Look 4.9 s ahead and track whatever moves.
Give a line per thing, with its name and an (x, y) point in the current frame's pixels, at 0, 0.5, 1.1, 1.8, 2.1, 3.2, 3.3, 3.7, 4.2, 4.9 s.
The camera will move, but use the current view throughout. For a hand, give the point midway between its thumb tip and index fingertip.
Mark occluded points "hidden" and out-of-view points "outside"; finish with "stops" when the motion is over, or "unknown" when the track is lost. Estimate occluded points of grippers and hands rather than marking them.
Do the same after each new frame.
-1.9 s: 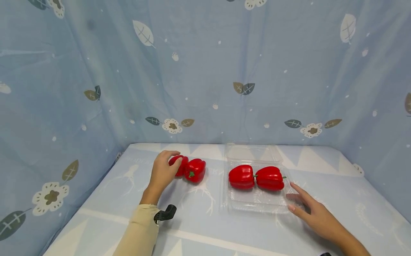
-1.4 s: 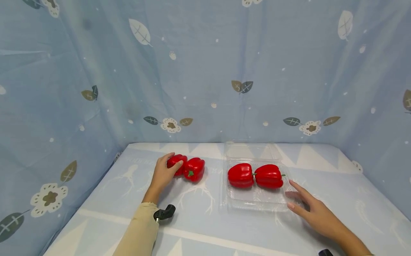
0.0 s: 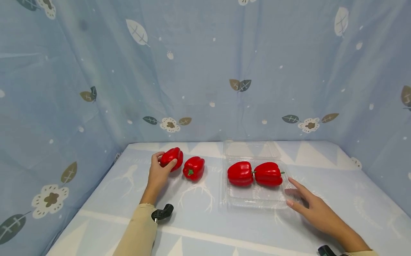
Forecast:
red bell pepper: (171, 159) (171, 156) (173, 154) (177, 154) (183, 153) (200, 156) (203, 157) (209, 160) (218, 162) (228, 162)
left hand: (167, 156) (163, 152) (167, 149) (173, 147) (178, 148) (193, 149) (195, 151) (205, 151) (213, 154) (225, 154)

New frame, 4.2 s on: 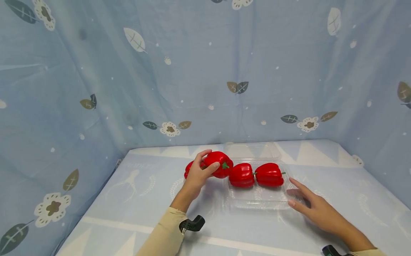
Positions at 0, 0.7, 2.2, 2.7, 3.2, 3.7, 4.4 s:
red bell pepper: (218, 164) (228, 164) (244, 168) (251, 173) (258, 180) (264, 182) (269, 188)
left hand: (213, 156) (224, 156) (242, 165) (250, 172) (258, 179) (268, 178) (274, 185)

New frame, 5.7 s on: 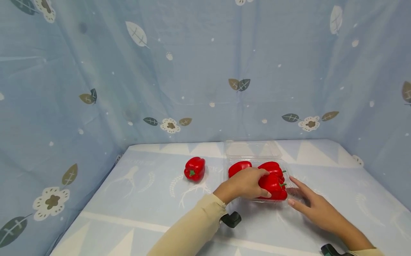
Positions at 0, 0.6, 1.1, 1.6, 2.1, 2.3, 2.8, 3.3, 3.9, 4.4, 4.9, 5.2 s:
left hand: (268, 185) (272, 187) (275, 187) (276, 189) (274, 189) (272, 189) (264, 188) (254, 186) (227, 172) (202, 159) (196, 159) (197, 162)

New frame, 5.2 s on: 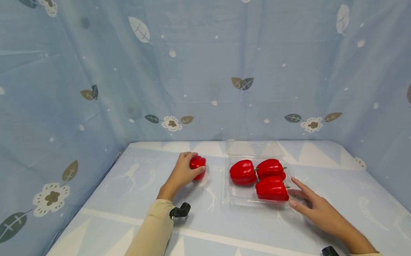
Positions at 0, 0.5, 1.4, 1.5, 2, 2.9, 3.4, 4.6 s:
red bell pepper: (197, 167) (198, 166) (199, 166) (200, 166) (204, 165) (209, 164) (216, 165) (225, 166)
left hand: (199, 162) (199, 165) (197, 165) (199, 166) (205, 161) (207, 161) (213, 162) (224, 162)

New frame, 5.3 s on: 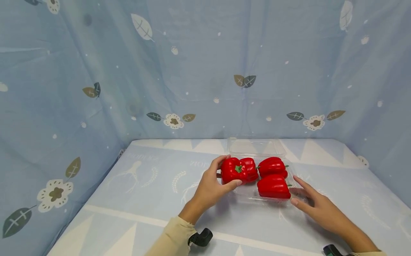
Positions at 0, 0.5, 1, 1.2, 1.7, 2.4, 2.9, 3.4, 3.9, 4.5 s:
red bell pepper: (234, 171) (243, 178) (246, 180) (247, 180) (248, 180) (250, 182) (248, 183) stops
left hand: (232, 168) (245, 176) (250, 177) (252, 177) (252, 179) (254, 179) (253, 182) (250, 180) (249, 182) (249, 185)

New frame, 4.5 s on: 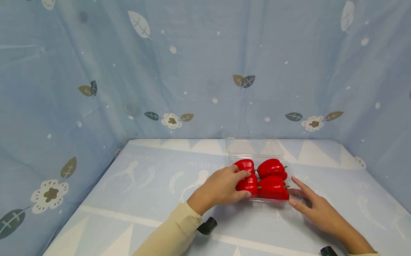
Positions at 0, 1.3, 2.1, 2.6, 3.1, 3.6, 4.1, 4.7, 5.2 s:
left hand: (248, 186) (244, 186) (243, 187) (243, 188) (242, 186) (234, 167) (225, 153) (226, 148) (226, 148)

